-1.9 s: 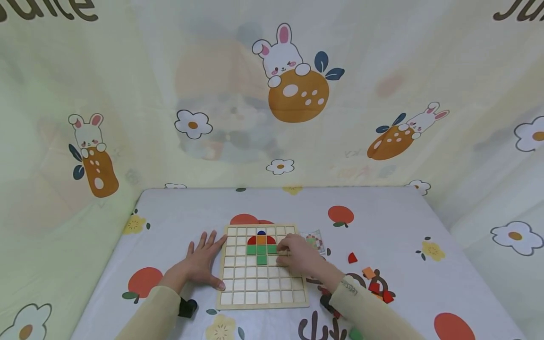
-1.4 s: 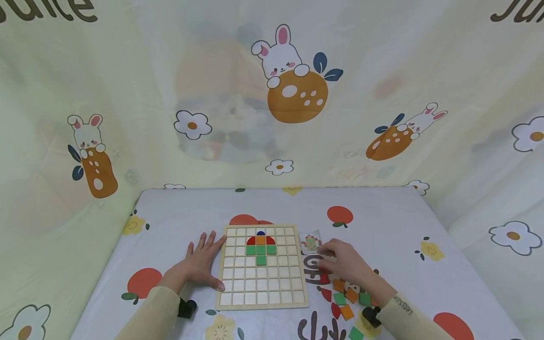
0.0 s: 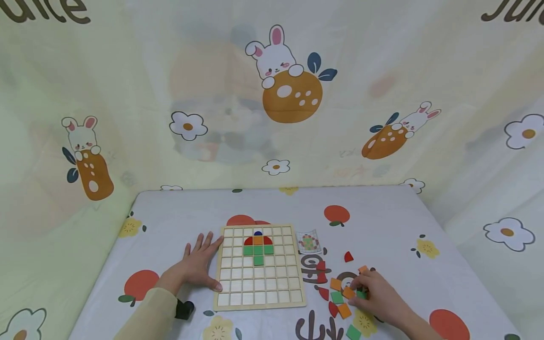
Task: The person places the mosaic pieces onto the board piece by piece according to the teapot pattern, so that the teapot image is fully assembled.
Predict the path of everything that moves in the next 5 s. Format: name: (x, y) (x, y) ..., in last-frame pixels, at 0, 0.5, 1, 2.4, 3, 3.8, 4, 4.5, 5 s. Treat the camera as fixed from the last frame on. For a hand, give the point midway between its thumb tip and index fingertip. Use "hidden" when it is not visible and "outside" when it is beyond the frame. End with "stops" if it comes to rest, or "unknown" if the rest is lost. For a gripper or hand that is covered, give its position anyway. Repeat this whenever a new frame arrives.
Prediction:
orange square tile: (348, 294) (349, 291) (343, 279) (261, 257) (250, 261) stops
right hand: (354, 292) (356, 290) (350, 279) (272, 256) (262, 259) (260, 259) (259, 259) (265, 253) (309, 251)

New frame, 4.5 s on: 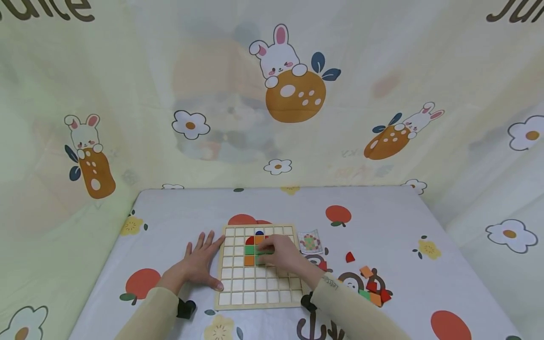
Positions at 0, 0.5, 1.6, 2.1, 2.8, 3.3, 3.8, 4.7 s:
orange square tile: (338, 284) (338, 284) (337, 285) (338, 282) (337, 280) (338, 277) (320, 265) (280, 258)
right hand: (267, 253) (311, 251) (344, 281) (345, 280) (346, 278) (347, 274) (329, 263) (291, 256)

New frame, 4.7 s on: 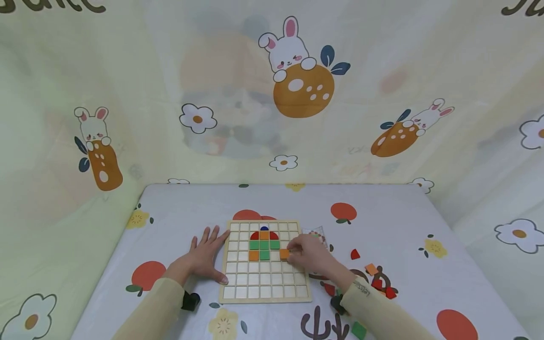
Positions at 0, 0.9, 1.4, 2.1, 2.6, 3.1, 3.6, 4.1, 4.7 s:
right hand: (296, 252) (287, 254) (287, 254) (286, 253) (286, 253) (299, 253) (338, 256) (365, 276) (375, 291)

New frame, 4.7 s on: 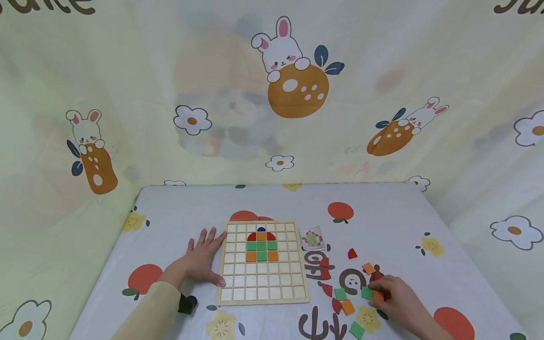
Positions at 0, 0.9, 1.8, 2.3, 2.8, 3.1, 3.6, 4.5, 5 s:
green square tile: (367, 293) (351, 272) (285, 260) (275, 267) stops
right hand: (372, 290) (357, 271) (295, 258) (285, 266) (283, 266) (283, 266) (283, 266) (300, 257) (339, 262)

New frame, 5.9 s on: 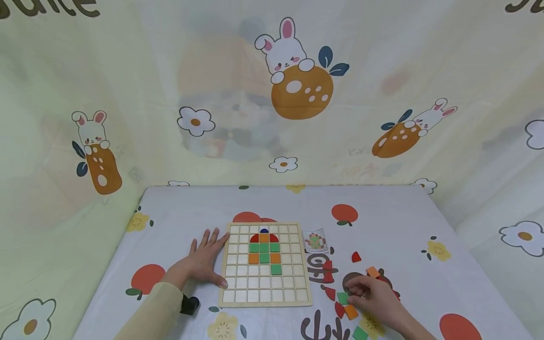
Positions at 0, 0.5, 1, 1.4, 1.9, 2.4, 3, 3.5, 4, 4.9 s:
green square tile: (343, 298) (343, 297) (341, 289) (309, 277) (282, 268) (264, 267) (255, 270) stops
right hand: (353, 290) (352, 293) (348, 286) (318, 275) (292, 265) (274, 265) (266, 268) (265, 268) (264, 268) (293, 260)

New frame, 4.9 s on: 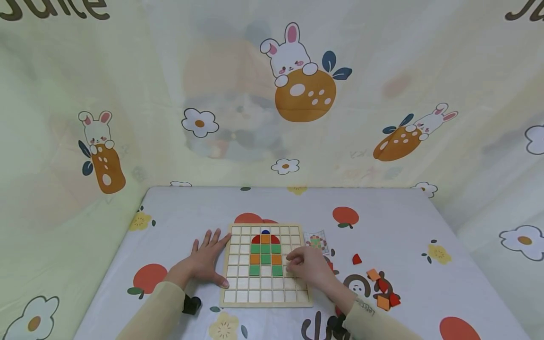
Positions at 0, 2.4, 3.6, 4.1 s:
green square tile: hidden hidden (319, 301) (288, 287)

